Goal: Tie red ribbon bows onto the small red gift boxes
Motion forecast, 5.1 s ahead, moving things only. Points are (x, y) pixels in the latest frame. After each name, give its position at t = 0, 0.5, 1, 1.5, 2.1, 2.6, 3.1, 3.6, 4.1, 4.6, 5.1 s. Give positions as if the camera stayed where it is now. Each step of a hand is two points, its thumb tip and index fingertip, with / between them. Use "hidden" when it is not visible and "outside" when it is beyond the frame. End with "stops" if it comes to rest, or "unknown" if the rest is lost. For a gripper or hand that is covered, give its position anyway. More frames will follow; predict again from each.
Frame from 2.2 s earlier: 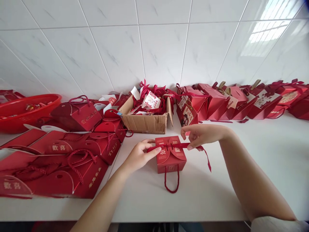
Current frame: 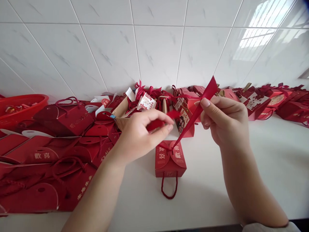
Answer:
small red gift box with rope handle: (170, 159) (171, 160) (171, 160) (169, 159) (167, 159) (167, 159) (167, 159) (166, 164) stops
red satin ribbon: (173, 146) (181, 137) (182, 136) (176, 148) (173, 152) (168, 151) (166, 152) (174, 158) (174, 158) (176, 159) (175, 154)
left hand: (173, 129)/(174, 128) (176, 152)/(174, 152) (175, 153)/(171, 153) (165, 145)/(160, 145) (157, 153)/(149, 154) (152, 149)/(148, 148) (150, 146)/(148, 149) (167, 162)/(165, 159) (167, 163)/(165, 160) (167, 164)/(165, 161) (169, 164)/(167, 160)
right hand: (203, 101)/(205, 116) (204, 102)/(207, 116) (207, 103)/(214, 118) (213, 129)/(217, 138) (203, 154)/(210, 157) (205, 159)/(202, 156) (180, 161)/(188, 161) (192, 171)/(192, 163) (183, 162)/(194, 162) (193, 168)/(190, 167) (190, 167)/(175, 164)

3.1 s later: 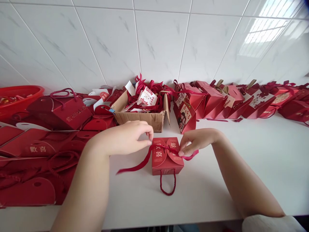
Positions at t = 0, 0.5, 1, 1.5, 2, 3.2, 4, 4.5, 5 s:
small red gift box with rope handle: (167, 156) (167, 160) (167, 160) (167, 160) (167, 160) (166, 162) (166, 162) (166, 162) (168, 164)
red satin ribbon: (167, 148) (175, 154) (175, 155) (177, 155) (176, 151) (169, 146) (170, 147) (167, 146) (166, 146)
left hand: (151, 142)/(149, 145) (168, 158)/(166, 156) (168, 160)/(165, 156) (168, 161)/(166, 157) (170, 161)/(168, 156) (169, 138)/(164, 143) (171, 140)/(166, 145) (168, 134)/(161, 141) (158, 147)/(148, 157)
right hand: (181, 157)/(189, 158) (194, 168)/(193, 160) (184, 159)/(195, 159) (194, 165)/(191, 163) (192, 164)/(176, 161) (174, 152)/(167, 142) (171, 144)/(168, 142) (171, 147)/(171, 151) (170, 145)/(170, 150)

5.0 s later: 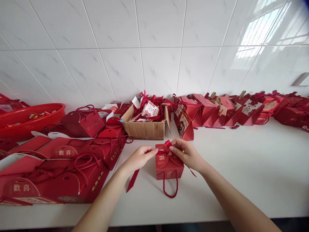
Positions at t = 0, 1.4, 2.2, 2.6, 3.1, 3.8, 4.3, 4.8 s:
left hand: (160, 149)/(153, 158) (178, 125)/(179, 132) (166, 146)/(162, 149) (167, 149)/(163, 148) (167, 150)/(166, 148) (165, 147)/(167, 147) (163, 150)/(164, 149) (165, 150)/(167, 150)
right hand: (170, 146)/(170, 151) (168, 153)/(173, 159) (168, 148)/(169, 151) (169, 148)/(172, 146) (169, 153)/(166, 150) (169, 148)/(168, 156) (168, 147)/(166, 155) (172, 146)/(172, 155)

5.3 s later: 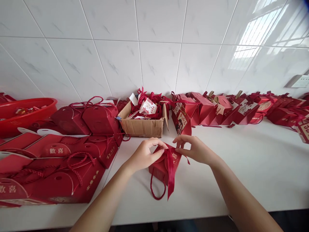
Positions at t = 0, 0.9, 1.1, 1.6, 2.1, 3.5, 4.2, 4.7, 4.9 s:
red satin ribbon: (169, 155) (168, 154) (167, 154) (167, 155) (167, 154) (164, 159) (164, 158) (165, 155) (166, 155)
left hand: (163, 150)/(167, 150) (163, 150)/(167, 148) (163, 151)/(167, 148) (164, 150)/(167, 149) (163, 151)/(162, 143) (163, 154)/(163, 154) (164, 151)/(162, 152) (162, 146)/(162, 148) (162, 149)/(162, 153)
right hand: (176, 149)/(174, 146) (179, 150)/(177, 154) (182, 149)/(179, 157) (189, 145)/(182, 144) (167, 147)/(169, 149) (169, 155)/(167, 155) stops

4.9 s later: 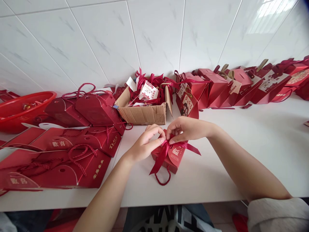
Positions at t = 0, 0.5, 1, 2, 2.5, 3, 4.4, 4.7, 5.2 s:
red satin ribbon: (168, 144) (167, 146) (167, 148) (178, 150) (180, 148) (177, 146) (175, 145) stops
left hand: (164, 138)/(163, 142) (167, 141)/(162, 145) (160, 142)/(163, 143) (169, 140)/(165, 146) (172, 143)/(163, 146) (172, 142)/(162, 147) (170, 138)/(167, 147) (169, 139)/(164, 147) (168, 140)/(165, 147)
right hand: (171, 143)/(167, 143) (171, 143)/(168, 143) (172, 143)/(164, 150) (177, 144)/(175, 158) (176, 146)/(177, 156) (177, 138)/(171, 140) (178, 137)/(171, 141) (177, 141)/(172, 144) (180, 140)/(173, 150)

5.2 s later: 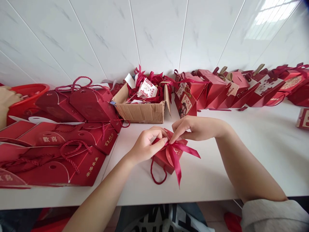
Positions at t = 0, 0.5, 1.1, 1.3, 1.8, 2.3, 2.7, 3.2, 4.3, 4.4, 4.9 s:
left hand: (166, 139)/(163, 146) (167, 139)/(161, 147) (171, 142)/(155, 147) (172, 143)/(155, 147) (161, 134)/(156, 144) (162, 137)/(157, 144) (162, 137)/(157, 143) (162, 132)/(158, 144) (171, 141)/(151, 146) (171, 142)/(152, 146) (171, 141)/(154, 148)
right hand: (178, 138)/(171, 148) (182, 140)/(171, 152) (177, 135)/(174, 145) (177, 134)/(171, 141) (171, 141)/(170, 142) (167, 146)/(169, 145) (166, 146)/(171, 146) (171, 133)/(179, 135) (172, 131)/(181, 130) stops

